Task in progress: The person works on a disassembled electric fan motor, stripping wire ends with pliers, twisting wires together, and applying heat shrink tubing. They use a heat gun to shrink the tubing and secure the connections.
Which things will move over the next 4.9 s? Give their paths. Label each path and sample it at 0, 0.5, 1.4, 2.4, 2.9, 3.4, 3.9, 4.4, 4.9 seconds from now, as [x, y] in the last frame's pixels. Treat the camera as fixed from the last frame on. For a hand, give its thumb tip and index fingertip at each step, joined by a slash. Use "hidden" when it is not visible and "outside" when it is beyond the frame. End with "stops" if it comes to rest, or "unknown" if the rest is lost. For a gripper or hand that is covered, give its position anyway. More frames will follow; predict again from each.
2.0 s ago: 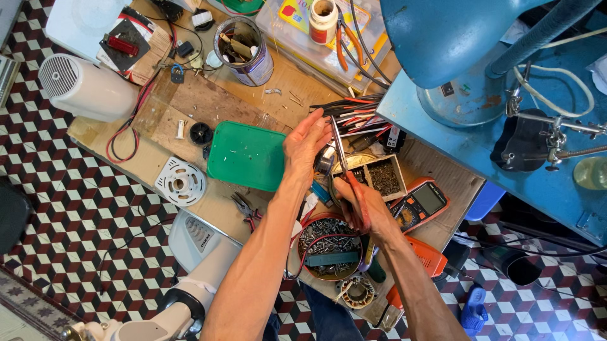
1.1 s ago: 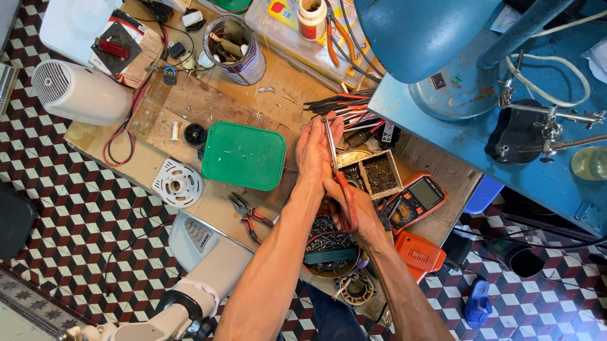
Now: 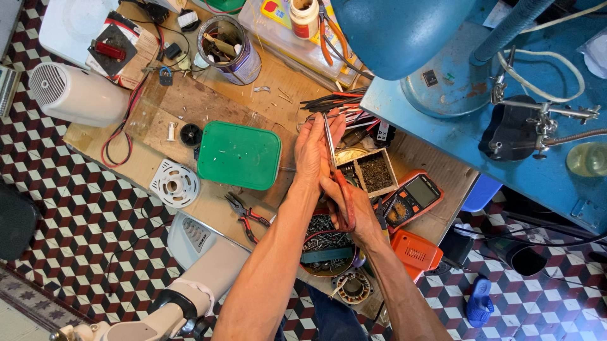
red-handled scissors: [337, 173] [337, 172] [359, 167] [358, 169] [357, 168] [344, 230] [334, 230] stops
short black heat shrink tube: hidden hidden hidden hidden hidden hidden [274, 320] outside outside
left hand: [318, 118]/[322, 118] [317, 117]/[322, 116] [325, 114]/[322, 114] [333, 125]/[335, 117] [330, 122]/[333, 117] [310, 183]/[318, 181] [262, 333]/[281, 323] outside outside
right hand: [328, 180]/[325, 198] [330, 175]/[324, 196] [354, 173]/[353, 195] [348, 179]/[350, 198] [347, 176]/[350, 197] [340, 259]/[366, 260] outside/[289, 323] outside outside

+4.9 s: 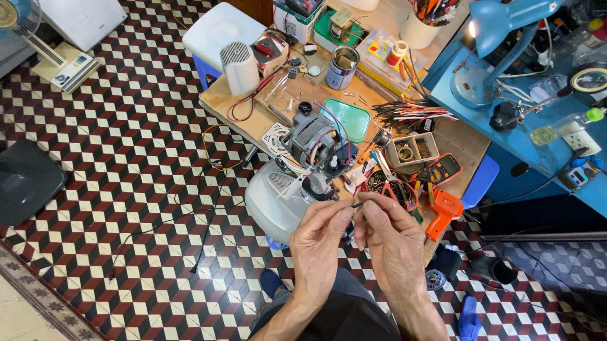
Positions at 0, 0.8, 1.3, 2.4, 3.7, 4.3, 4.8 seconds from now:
short black heat shrink tube: [357, 205] [352, 126] [394, 89] [338, 109] [315, 126] [314, 133] [332, 120]
thin motor lead wire: hidden [260, 213] [291, 156] [306, 155] [309, 136] [313, 138] [313, 144]
left hand: [345, 215]/[348, 201] [296, 238]/[290, 234] [290, 157]/[289, 155] [297, 164]/[292, 157] [305, 144]/[303, 138] [307, 144]/[306, 135] [307, 153]/[305, 133]
right hand: [374, 209]/[363, 197] [352, 121]/[350, 124] [400, 90]/[398, 88] [350, 108]/[343, 101] [323, 117]/[322, 123] [361, 116]/[352, 95] [342, 130]/[335, 118]

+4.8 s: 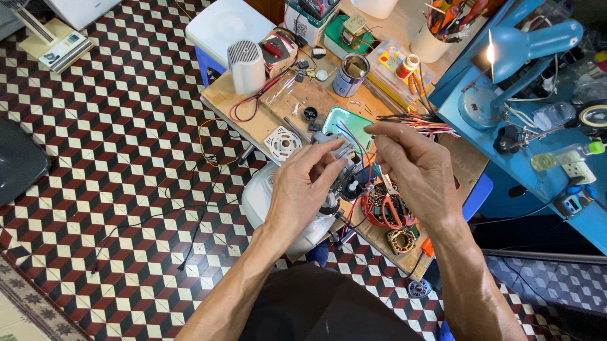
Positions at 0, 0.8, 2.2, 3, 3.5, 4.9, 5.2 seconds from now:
short black heat shrink tube: [370, 135] [356, 104] [354, 120] [354, 123] [355, 123] [351, 137] [356, 142]
blue wire: [358, 144] [358, 144] [370, 154] [368, 158] [368, 161] [362, 167] [364, 174]
left hand: [341, 166]/[341, 145] [346, 156]/[341, 149] [340, 109]/[339, 107] [343, 111]/[343, 108] [346, 115]/[349, 110] [348, 131]/[346, 111] [353, 136]/[351, 113]
right hand: [380, 146]/[372, 134] [365, 99]/[355, 100] [370, 131]/[362, 132] [364, 134]/[357, 135] [363, 136]/[356, 138] [361, 151]/[356, 151] [361, 157]/[358, 152]

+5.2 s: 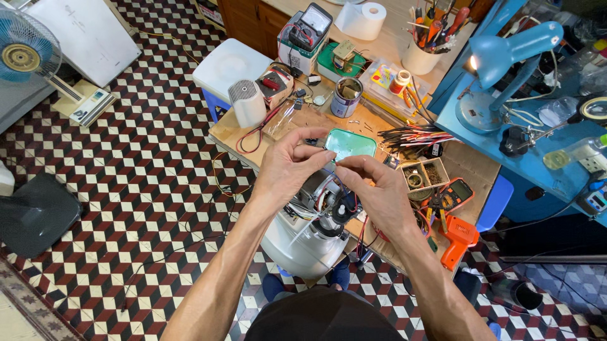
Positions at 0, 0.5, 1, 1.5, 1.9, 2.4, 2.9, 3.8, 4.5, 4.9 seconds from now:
blue wire: [349, 189] [349, 185] [342, 171] [332, 165] [339, 168] [332, 171] [330, 169] [335, 173] stops
thin motor lead wire: hidden hidden hidden hidden [308, 182] [310, 167] [313, 164] [323, 162] stops
left hand: [330, 155]/[328, 133] [328, 148]/[330, 142] [316, 150]/[312, 146] [306, 139]/[312, 152] [315, 181]/[305, 170] [304, 171]/[307, 169] [316, 168]/[315, 162] [323, 168]/[317, 157] [321, 165]/[300, 150] [324, 165]/[300, 148]
right hand: [343, 173]/[341, 169] [347, 170]/[343, 168] [336, 156]/[333, 150] [326, 152]/[327, 147] [335, 147]/[333, 142] [323, 159]/[324, 158] [329, 163]/[326, 160] [334, 166]/[334, 165] stops

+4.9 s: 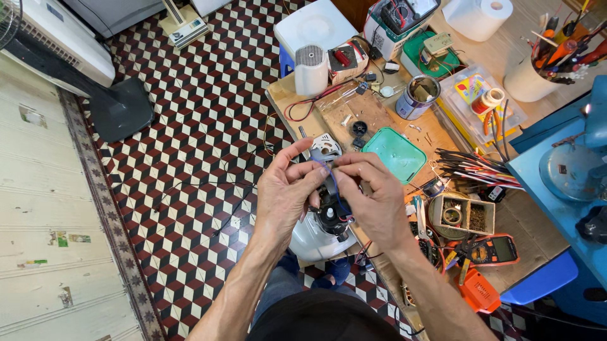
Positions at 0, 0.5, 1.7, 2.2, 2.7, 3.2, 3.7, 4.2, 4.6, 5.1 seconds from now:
blue wire: [334, 180] [336, 179] [336, 184] [350, 190] [338, 204] stops
left hand: [324, 171]/[310, 142] [330, 175]/[311, 142] [325, 173]/[314, 150] [315, 201]/[292, 198] [330, 173]/[326, 173] [329, 174]/[328, 175] [324, 173]/[328, 173] [322, 172]/[328, 169] [321, 172]/[328, 167] [320, 173]/[323, 166]
right hand: [338, 176]/[335, 171] [337, 166]/[344, 162] [336, 164]/[342, 169] [335, 160]/[343, 173] [336, 161]/[343, 164] [337, 162]/[338, 164] [343, 171]/[348, 167] [337, 183]/[337, 168] [339, 179]/[336, 167] [342, 179]/[336, 166]

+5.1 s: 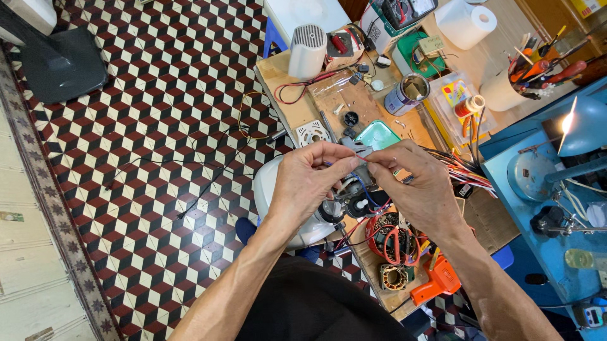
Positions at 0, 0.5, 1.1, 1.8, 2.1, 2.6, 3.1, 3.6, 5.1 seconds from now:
blue wire: [365, 191] [363, 189] [358, 183] stops
thin motor lead wire: [361, 160] [359, 156] [353, 148] [352, 153] [351, 151] [356, 154] stops
right hand: [374, 170]/[369, 157] [371, 167]/[367, 157] [361, 145]/[365, 140] [366, 162]/[356, 142] [375, 166]/[356, 148] [358, 156]/[363, 144] [372, 163]/[358, 144] [385, 167]/[350, 141] [386, 169]/[357, 148]

